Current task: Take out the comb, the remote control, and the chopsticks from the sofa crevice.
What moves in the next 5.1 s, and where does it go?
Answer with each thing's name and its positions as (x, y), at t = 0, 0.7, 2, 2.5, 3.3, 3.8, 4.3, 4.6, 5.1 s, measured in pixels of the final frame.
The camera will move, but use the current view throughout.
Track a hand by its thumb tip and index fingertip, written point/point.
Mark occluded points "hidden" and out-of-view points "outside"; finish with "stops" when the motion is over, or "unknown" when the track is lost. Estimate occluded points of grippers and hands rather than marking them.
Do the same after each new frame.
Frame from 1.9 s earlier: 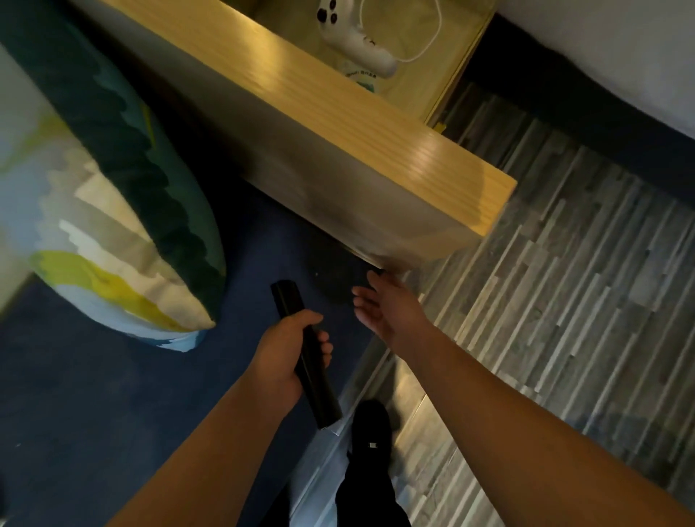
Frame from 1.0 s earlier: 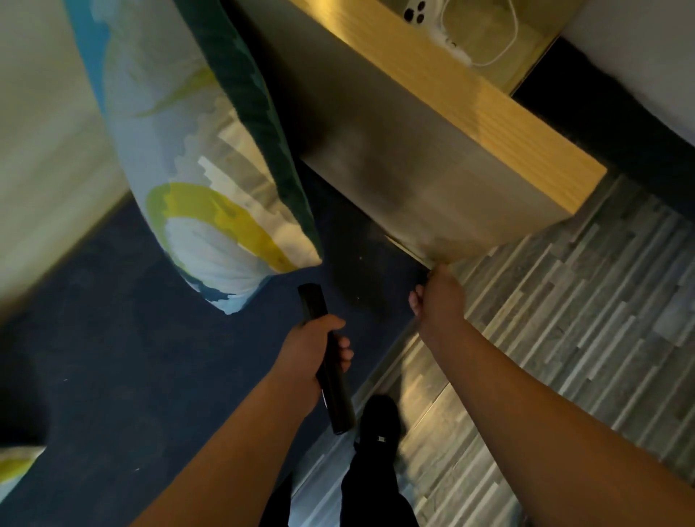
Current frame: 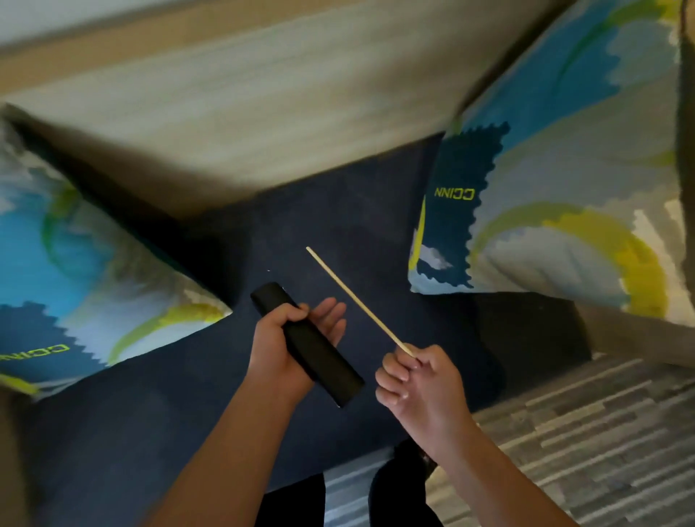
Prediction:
black remote control: (308, 344) (243, 254) (296, 234) (293, 248) (300, 248) (288, 237) (265, 211) (250, 200) hidden
wooden chopstick: (363, 305) (256, 244) (305, 225) (301, 238) (311, 238) (299, 226) (276, 200) (269, 189) hidden
wooden chopstick: hidden hidden (378, 157) (378, 157) (394, 158) (359, 170) (327, 156) (337, 133) hidden
left hand: (314, 317)/(312, 311) (257, 224)/(251, 228) (303, 210)/(302, 213) (300, 224)/(299, 228) (310, 226)/(308, 229) (299, 212)/(298, 214) (279, 183)/(276, 183) (268, 173)/(274, 155) unknown
right hand: (404, 356)/(418, 372) (304, 284)/(292, 289) (358, 171)/(359, 178) unknown

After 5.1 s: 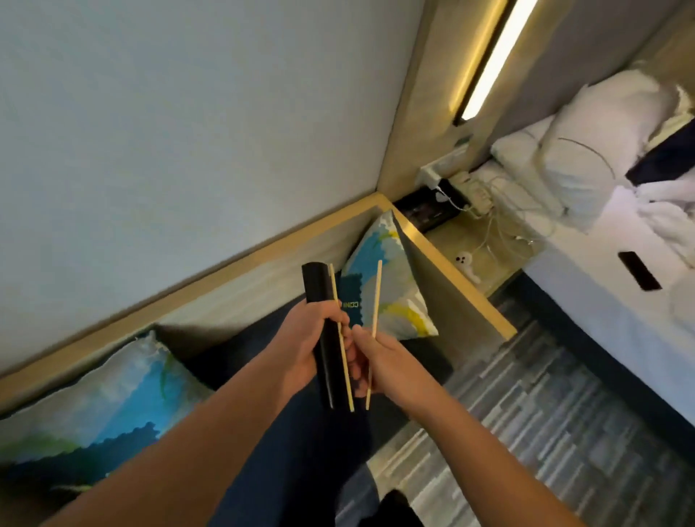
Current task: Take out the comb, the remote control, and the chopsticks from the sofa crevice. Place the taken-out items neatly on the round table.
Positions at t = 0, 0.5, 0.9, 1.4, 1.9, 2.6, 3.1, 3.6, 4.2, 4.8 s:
black remote control: (327, 337) (596, 442) outside outside outside outside outside outside outside outside
wooden chopstick: (341, 338) (600, 458) outside outside outside outside outside outside stops
wooden chopstick: (374, 335) (656, 452) outside outside outside outside outside outside stops
left hand: (348, 322)/(346, 311) (621, 433)/(624, 428) outside outside outside outside outside outside outside outside
right hand: (352, 325)/(347, 357) (625, 452)/(614, 474) outside outside outside outside outside outside outside outside

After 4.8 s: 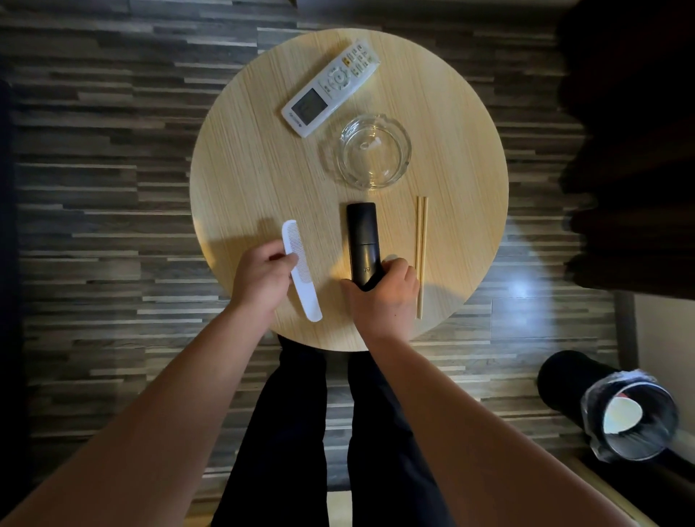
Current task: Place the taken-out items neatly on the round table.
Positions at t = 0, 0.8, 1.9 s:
left hand: (292, 256)/(304, 254) (287, 248)/(290, 232) (295, 245)/(306, 240)
right hand: (345, 284)/(380, 269) (336, 289)/(371, 275) (351, 271)/(375, 264)

